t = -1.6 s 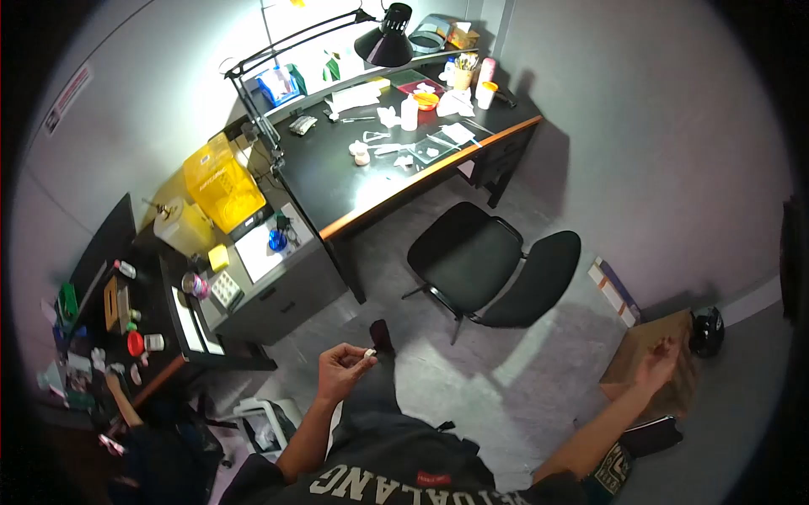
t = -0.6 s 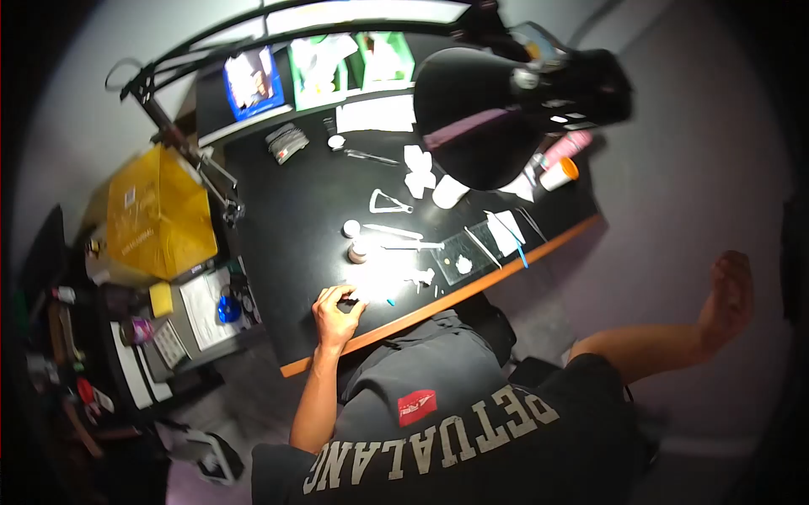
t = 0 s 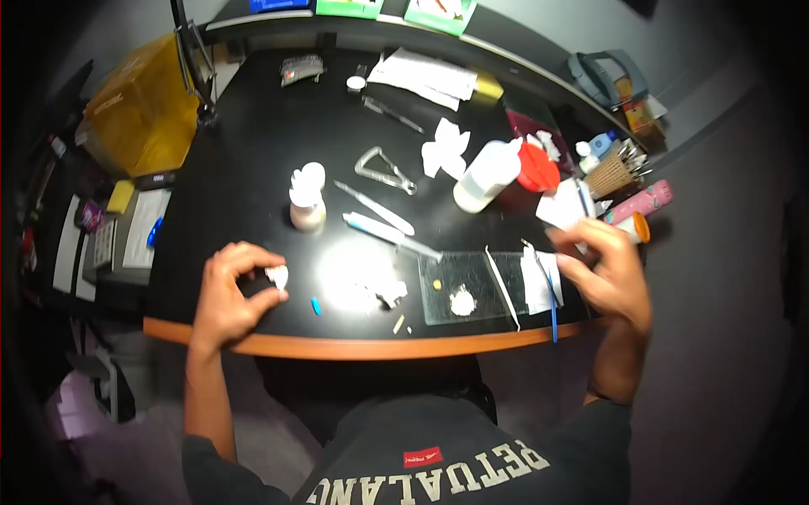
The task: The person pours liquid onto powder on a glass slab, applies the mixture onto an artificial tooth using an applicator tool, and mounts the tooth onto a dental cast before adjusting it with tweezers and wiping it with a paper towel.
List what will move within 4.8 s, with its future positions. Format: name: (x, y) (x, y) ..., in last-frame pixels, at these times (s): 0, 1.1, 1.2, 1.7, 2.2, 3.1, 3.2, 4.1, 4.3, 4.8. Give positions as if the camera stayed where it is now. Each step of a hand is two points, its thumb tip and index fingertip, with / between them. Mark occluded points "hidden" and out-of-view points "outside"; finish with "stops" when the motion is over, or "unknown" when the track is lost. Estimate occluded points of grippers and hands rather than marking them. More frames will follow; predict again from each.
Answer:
small white dental cast: (278, 275) (313, 277) (313, 278) (324, 281) (352, 294) (347, 294) (347, 294) (348, 297) (348, 297) (343, 301)
large translucent squeeze bottle: (487, 175) (514, 296) (512, 297) (522, 262) (494, 180) stops
left hand: (281, 296)/(277, 267) (320, 292)/(306, 269) (318, 293)/(305, 270) (329, 296)/(317, 274) (355, 311)/(346, 300) (333, 298)/(342, 272) (343, 315)/(338, 284) (348, 314)/(340, 291) (349, 312)/(338, 291) (355, 317)/(334, 288)
right hand: (560, 259)/(557, 238) (533, 292)/(513, 271) (532, 294)/(512, 272) (534, 284)/(521, 239) (477, 197)/(492, 162) (410, 311)/(401, 304) (396, 309)/(385, 300) (368, 288)/(341, 255) (363, 288)/(327, 247) (392, 294)/(371, 282)

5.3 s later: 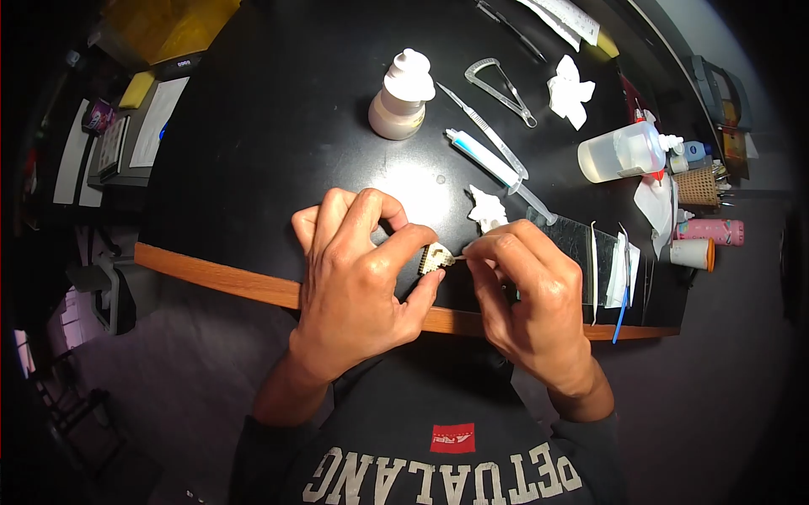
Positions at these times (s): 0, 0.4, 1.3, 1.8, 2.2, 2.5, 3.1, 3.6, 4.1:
yellowish artificial tooth: (541, 253) (541, 253) (541, 253) (541, 253) (541, 253) (559, 262) (596, 282) (605, 299) (605, 306)
metal tweezers: (627, 252) (627, 252) (627, 252) (633, 247) (632, 248) (648, 266) (624, 283) (612, 298) (609, 302)
left hand: (426, 274)/(429, 243) (426, 274)/(428, 243) (414, 276)/(417, 245) (448, 294)/(437, 224) (519, 284)/(545, 271) (537, 256)/(552, 247) (593, 283)/(597, 277) (611, 303)/(606, 302) (609, 309)/(609, 308)
right hand: (482, 261)/(479, 254) (467, 256)/(467, 237) (451, 258)/(450, 187) (638, 258)/(638, 252) (640, 262)/(639, 260) (651, 283)/(650, 280) (628, 284)/(627, 286) (617, 303)/(623, 298) (614, 311)/(624, 301)

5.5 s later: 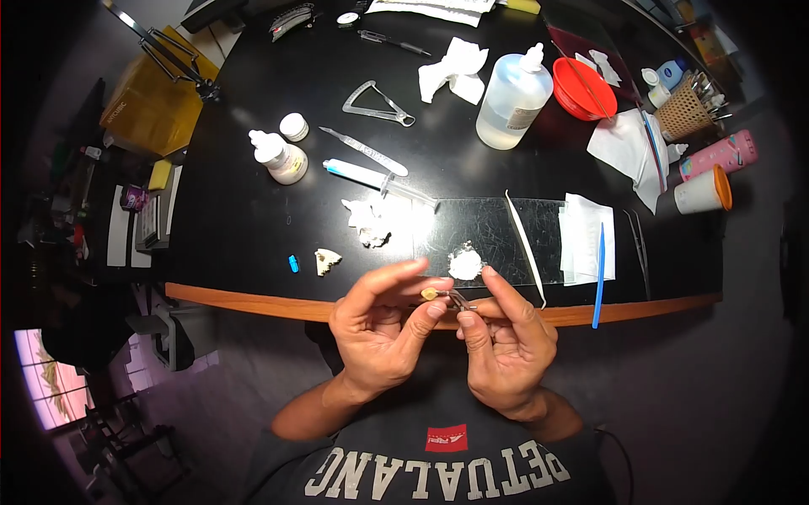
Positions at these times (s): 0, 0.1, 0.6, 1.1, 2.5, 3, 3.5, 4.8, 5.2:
yellowish artificial tooth: (430, 293) (432, 290) (437, 285) (429, 290) (430, 289) (430, 293) (434, 294) (399, 286) (432, 285)
metal tweezers: (459, 302) (462, 300) (472, 300) (456, 304) (458, 294) (458, 296) (459, 299) (395, 311) (421, 304)
white double-ended applicator tool: (526, 247) (526, 247) (526, 247) (526, 247) (526, 247) (526, 247) (526, 247) (539, 241) (533, 286)
left hand: (434, 304)/(422, 262) (431, 304)/(422, 269) (437, 289)/(439, 267) (457, 308)/(463, 280) (431, 295)/(435, 275) (433, 299)/(439, 276) (435, 299)/(439, 277) (407, 318)/(414, 305) (420, 316)/(426, 278)
right hand: (460, 314)/(479, 271) (463, 312)/(483, 268) (470, 302)/(485, 257) (456, 319)/(474, 266) (442, 304)/(465, 281) (451, 307)/(463, 276) (453, 305)/(467, 272) (543, 263)/(551, 262) (529, 310)/(521, 297)

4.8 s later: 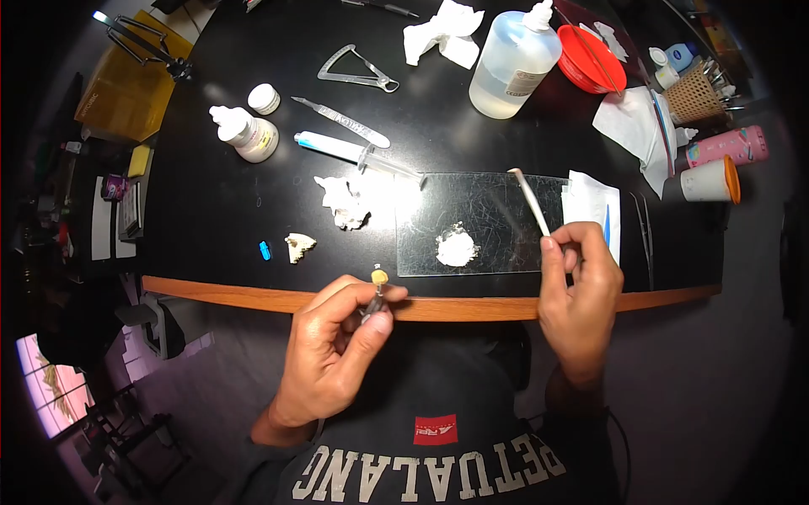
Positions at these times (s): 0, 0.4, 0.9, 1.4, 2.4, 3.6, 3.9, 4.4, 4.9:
yellowish artificial tooth: (379, 276) (417, 274) (424, 276) (424, 281) (423, 285) (420, 292) (424, 292) (431, 284) (434, 284)
metal tweezers: (374, 306) (405, 297) (411, 295) (411, 297) (410, 302) (407, 308) (410, 307) (412, 300) (413, 301)
white double-ended applicator tool: (541, 225) (536, 281) (503, 297) (496, 297) (497, 299) (472, 334) (472, 335) (478, 331) (466, 331)
left hand: (388, 313)/(396, 298) (403, 310)/(409, 267) (409, 303)/(413, 271) stops
right hand: (544, 248)/(553, 248) (529, 308)/(520, 291) (499, 303)/(497, 292) (497, 303)/(493, 291) (501, 306)/(497, 297) (475, 343)/(471, 337) (475, 342)/(471, 338) (487, 338)/(482, 333) (478, 337)/(474, 332)

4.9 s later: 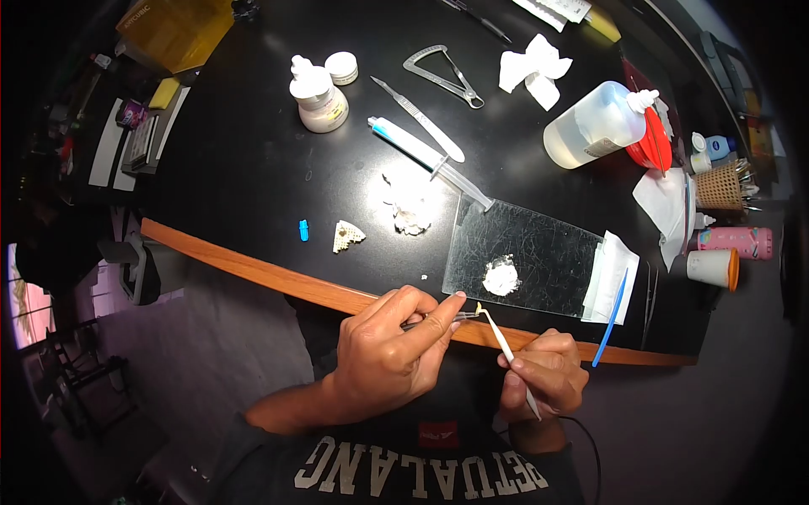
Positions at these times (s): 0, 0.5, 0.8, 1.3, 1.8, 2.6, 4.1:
yellowish artificial tooth: (479, 308) (478, 309) (477, 309) (475, 309) (469, 311) (466, 312) (459, 319)
white double-ended applicator tool: (511, 360) (508, 361) (507, 360) (510, 359) (526, 343) (511, 368) (530, 348)
right hand: (507, 365)/(510, 361) (501, 367)/(504, 366) (502, 366)/(507, 365) (505, 362)/(509, 358) (522, 342)/(525, 336) (507, 372)/(511, 371) (524, 352)/(529, 346)

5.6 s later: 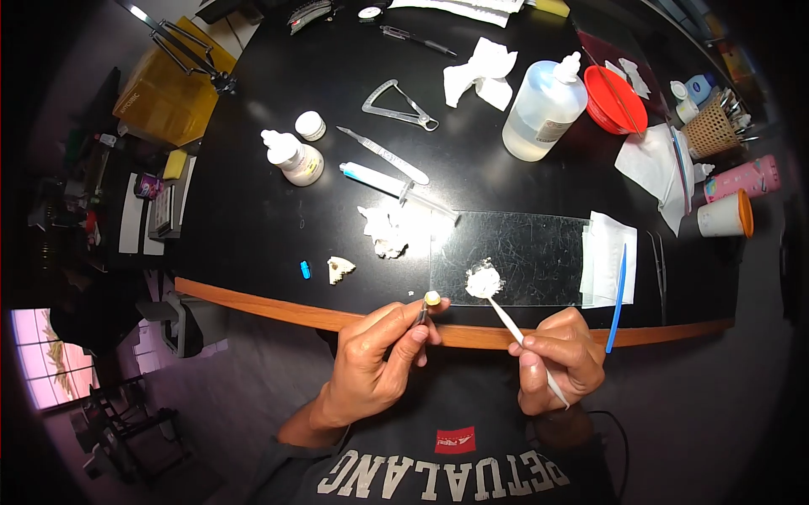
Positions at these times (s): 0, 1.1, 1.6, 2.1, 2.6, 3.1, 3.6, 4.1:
yellowish artificial tooth: (432, 299) (449, 327) (451, 331) (448, 326) (431, 327) (429, 314) stops
metal tweezers: (421, 318) (438, 343) (440, 344) (436, 340) (413, 333) (411, 318) stops
white double-ended applicator tool: (525, 347) (500, 363) (499, 365) (498, 367) (519, 340) (515, 343) (482, 359) (482, 358)
left hand: (428, 325)/(444, 298) (434, 352)/(445, 328) (435, 354)/(445, 328) (434, 347)/(444, 323) (407, 339)/(404, 346) (404, 322)/(399, 334) stops
right hand: (524, 346)/(524, 341) (500, 365)/(496, 362) (497, 365)/(496, 363) (497, 368)/(494, 367) (518, 331)/(514, 325) (512, 343)/(508, 334) (486, 356)/(478, 358) (482, 363)/(476, 358)

